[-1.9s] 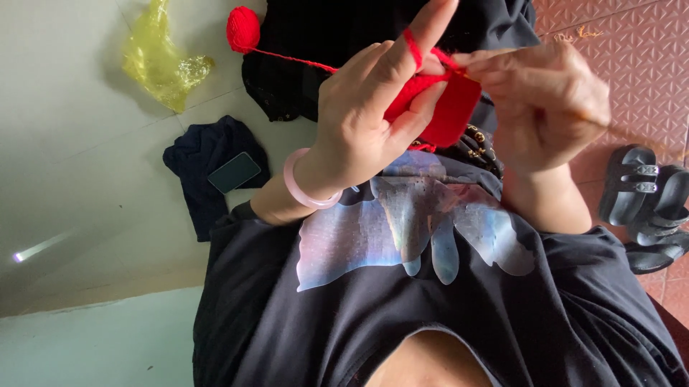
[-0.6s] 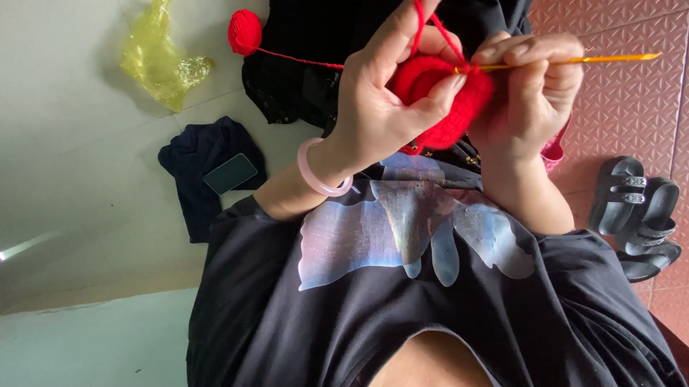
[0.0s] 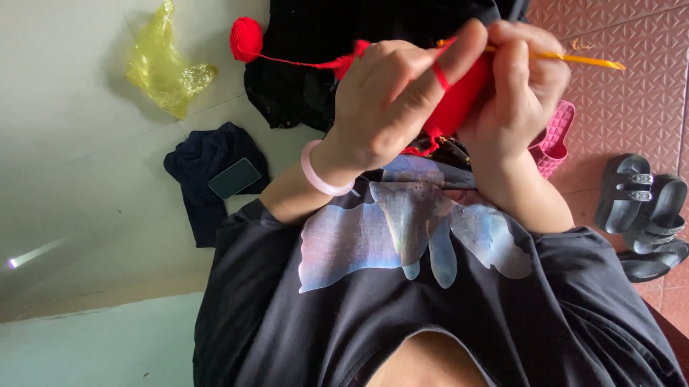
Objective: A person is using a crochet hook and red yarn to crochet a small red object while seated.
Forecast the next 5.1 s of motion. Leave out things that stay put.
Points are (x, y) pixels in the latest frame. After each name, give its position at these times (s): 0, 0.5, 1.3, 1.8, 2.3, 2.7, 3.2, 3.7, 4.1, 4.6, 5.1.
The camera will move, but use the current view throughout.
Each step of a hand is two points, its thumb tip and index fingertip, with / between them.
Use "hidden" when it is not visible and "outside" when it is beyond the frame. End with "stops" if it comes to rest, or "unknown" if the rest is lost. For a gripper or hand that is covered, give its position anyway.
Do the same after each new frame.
golden crochet hook: (533, 54) (486, 43) (548, 81) (556, 56) (508, 58) (517, 45) (526, 42) (546, 43) (557, 79) (516, 103) (538, 98)
red crocheted piece: (454, 97) (434, 104) (416, 111) (407, 126) (432, 108) (441, 106) (433, 109) (432, 110) (436, 103) (446, 103) (433, 101)
left hand: (460, 59)/(463, 38) (439, 56)/(415, 3) (441, 90)/outside (434, 106)/(456, 28) (441, 63)/(433, 15) (460, 71)/(448, 11) (435, 77)/(441, 35) (425, 73)/(432, 17) (424, 63)/(416, 18) (447, 79)/(427, 8) (425, 65)/(426, 6)
right hand: (516, 41)/(498, 37) (494, 34)/(481, 27) (504, 77)/(496, 61) (521, 56)/(506, 64) (492, 63)/(480, 62) (483, 58)/(484, 51) (491, 55)/(494, 49) (493, 61)/(498, 54) (477, 62)/(477, 69) (484, 66)/(478, 65) (497, 86)/(497, 87)

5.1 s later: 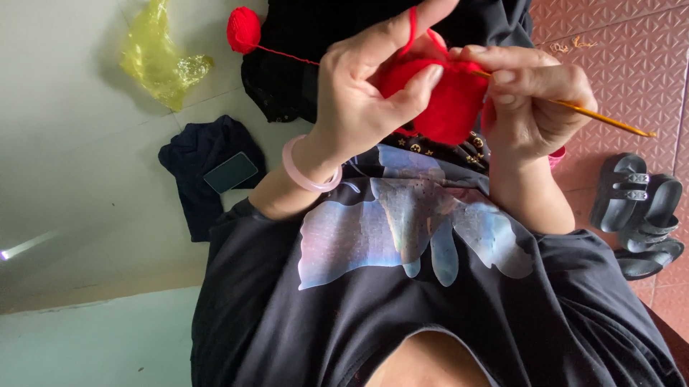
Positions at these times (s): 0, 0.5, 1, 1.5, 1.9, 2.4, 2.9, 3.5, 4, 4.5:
golden crochet hook: (551, 100) (536, 61) (549, 50) (545, 54) (553, 59) (533, 42) (506, 41) (568, 84) (571, 79) (535, 49)
red crocheted piece: (441, 101) (448, 103) (463, 112) (470, 126) (463, 113) (465, 106) (459, 105) (437, 108) (415, 120) (444, 102)
left hand: (434, 63)/(439, 2) (441, 50)/(460, 14) (434, 75)/(460, 51) (359, 45)/(402, 49) (479, 83)/outside (447, 83)/(485, 50) (441, 51)/outside (456, 82)/outside (443, 96)/(457, 1) (469, 73)/(453, 4)
right hand: (509, 87)/(508, 87) (501, 71)/(505, 63) (511, 61)/(509, 52) (508, 79)/(500, 70) (515, 63)/(515, 56) (517, 30)/(508, 19) (511, 35)/(500, 25) (511, 75)/(509, 71) (522, 76)/(521, 79) (506, 63)/(500, 55)

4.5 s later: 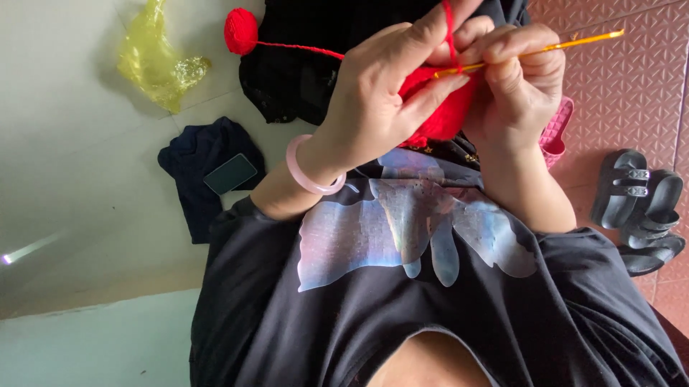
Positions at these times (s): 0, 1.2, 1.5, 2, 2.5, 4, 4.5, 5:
golden crochet hook: (529, 53) (558, 39) (570, 46) (553, 102) (545, 80) (532, 71) (593, 35) (566, 53)
red crocheted piece: (439, 105) (440, 112) (441, 110) (447, 100) (461, 101) (455, 104) (475, 97) (471, 111)
left hand: (464, 76)/(446, 9) (439, 74)/(438, 13) (434, 70)/(431, 11) (438, 51)/(440, 4) (465, 66)/outside (459, 65)/(454, 32) (442, 98)/(457, 94) (482, 110)/(470, 1)
right hand: (500, 67)/(495, 59) (527, 41)/(515, 40) (515, 49)/(509, 47) (495, 53)/(485, 66) (525, 66)/(514, 65) (499, 69)/(497, 63) (560, 35)/(557, 35) (543, 58)/(530, 55)

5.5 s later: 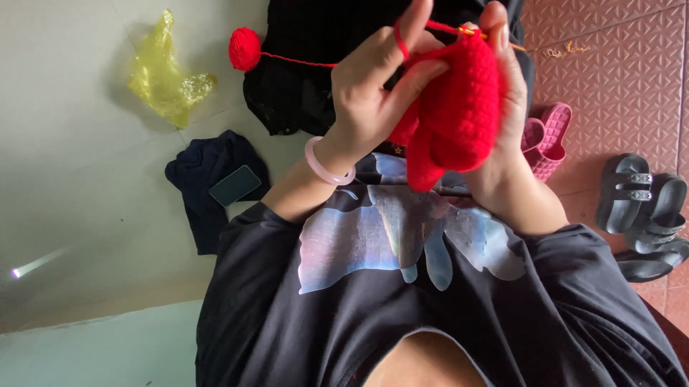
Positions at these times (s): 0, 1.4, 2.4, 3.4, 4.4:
golden crochet hook: (492, 39) (551, 74) (526, 40) (552, 51) (505, 112)
red crocheted piece: (454, 110) (415, 133) (443, 114) (449, 110) (446, 90)
left hand: (440, 55)/(422, 7) (435, 115)/(457, 36) (434, 93)/(429, 20) (435, 77)/(435, 27) (453, 80)/(456, 43)
right hand: (502, 36)/(492, 13) (522, 70)/(518, 80) (504, 52)/(499, 51) (509, 55)/(514, 63) (483, 87)/(476, 70)

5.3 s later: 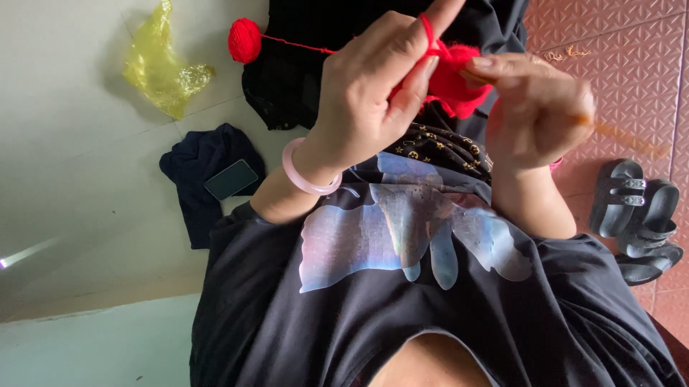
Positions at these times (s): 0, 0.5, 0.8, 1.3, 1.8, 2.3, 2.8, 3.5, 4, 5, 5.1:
golden crochet hook: (565, 113) (534, 64) (543, 95) (553, 61) (498, 49) (540, 92) (570, 105) (533, 65) (546, 51) (550, 47) (564, 47)
red crocheted piece: (452, 80) (441, 104) (457, 104) (457, 120) (450, 115) (441, 112) (425, 122) (435, 112) (455, 115) (445, 117) (445, 117)
left hand: (428, 48)/(444, 19) (466, 86)/(464, 26) (470, 83)/(462, 34) (446, 76)/(454, 24) (443, 64)/(441, 26) (458, 85)/outside (447, 101)/(451, 12) (455, 77)/(461, 47) (436, 88)/(456, 55) (443, 84)/(430, 16) (442, 84)/(431, 17)
right hand: (523, 87)/(520, 91) (504, 74)/(495, 61) (504, 76)/(495, 76) (513, 70)/(506, 68) (507, 44)/(499, 26) (496, 84)/(491, 80) (518, 94)/(504, 88) (506, 74)/(504, 75) (522, 58)/(510, 57) (530, 47)/(518, 48) (533, 53)/(519, 50)

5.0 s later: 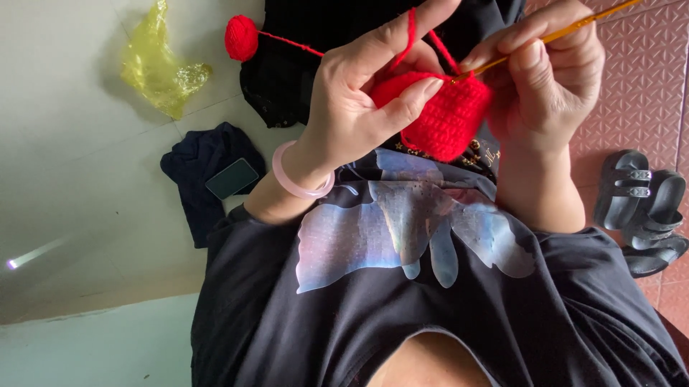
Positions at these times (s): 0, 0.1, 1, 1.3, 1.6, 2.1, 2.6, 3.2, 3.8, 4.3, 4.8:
golden crochet hook: (547, 39) (561, 38) (574, 93) (545, 120) (536, 108) (574, 103) (538, 56) (561, 43) (523, 17) (542, 66) (570, 85)
red crocheted piece: (439, 114) (438, 114) (446, 102) (447, 100) (455, 110) (437, 100) (456, 106) (467, 116) (470, 97) (444, 98) (427, 117)
left hand: (437, 80)/(419, 10) (436, 79)/(420, 12) (430, 52)/(428, 24) (445, 67)/(434, 20) (458, 76)/outside (431, 51)/(439, 1) (464, 73)/(453, 27) (431, 59)/(441, 20) (459, 58)/(454, 7) (457, 65)/outside (440, 92)/(441, 3)
right hand: (525, 40)/(513, 41) (529, 46)/(515, 42) (504, 55)/(503, 66) (501, 81)/(490, 71) (513, 82)/(509, 70) (533, 90)/(523, 85) (517, 59)/(507, 55) (534, 51)/(516, 53) (528, 19)/outside (505, 60)/(496, 51) (524, 84)/(511, 67)

